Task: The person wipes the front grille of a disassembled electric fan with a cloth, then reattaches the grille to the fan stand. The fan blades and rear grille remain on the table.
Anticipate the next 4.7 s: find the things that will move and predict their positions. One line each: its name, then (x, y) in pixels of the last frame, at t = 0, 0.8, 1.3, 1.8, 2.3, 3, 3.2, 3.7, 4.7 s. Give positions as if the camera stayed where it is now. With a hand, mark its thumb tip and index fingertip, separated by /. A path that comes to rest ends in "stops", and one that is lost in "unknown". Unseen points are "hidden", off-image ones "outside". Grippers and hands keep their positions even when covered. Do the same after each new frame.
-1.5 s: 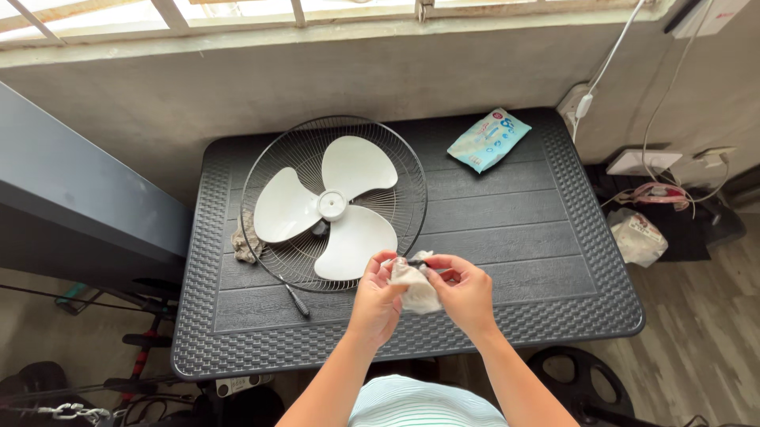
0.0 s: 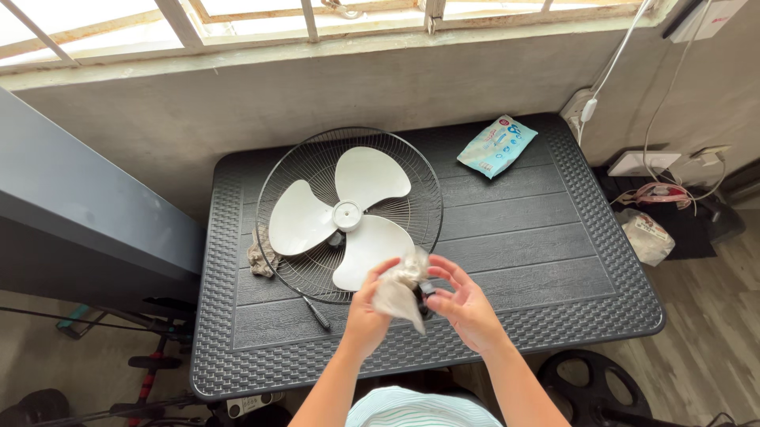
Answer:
soiled white wet wipe: (400, 289) (414, 293) (418, 270) (392, 268) (400, 269) (409, 296) (403, 287) (422, 284) (417, 302)
black plastic ring nut: (425, 294) (430, 298) (415, 281) (409, 278) (413, 265) (421, 272) (436, 269) (424, 277) hidden
left hand: (401, 302)/(408, 282) (409, 293)/(406, 285) (409, 285)/(414, 269) (386, 273)/(387, 271) (388, 270)/(404, 263) (417, 298)/(420, 297) (405, 281)/(408, 279) (410, 285)/(400, 244) (399, 276)/(403, 259)
right hand: (432, 296)/(430, 262) (425, 274)/(434, 275) (408, 285)/(419, 270) (407, 296)/(412, 278) (427, 272)/(429, 254) (429, 273)/(424, 258) (441, 262)/(441, 251) (426, 288)/(427, 281) (435, 296)/(420, 277)

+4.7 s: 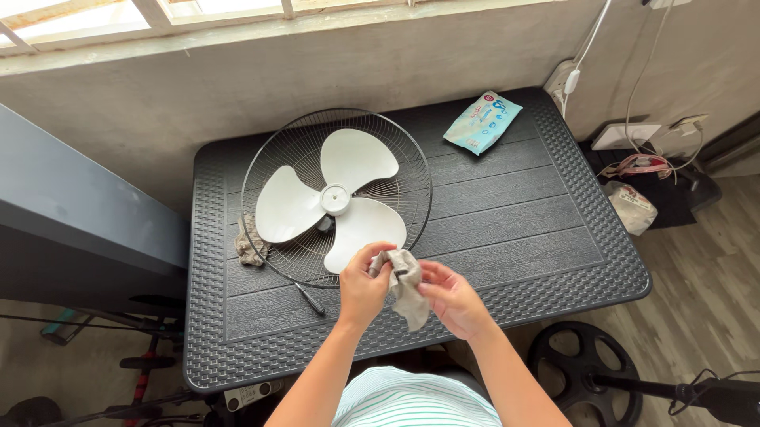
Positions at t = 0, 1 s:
left hand: (389, 263)/(391, 246) (397, 274)/(393, 261)

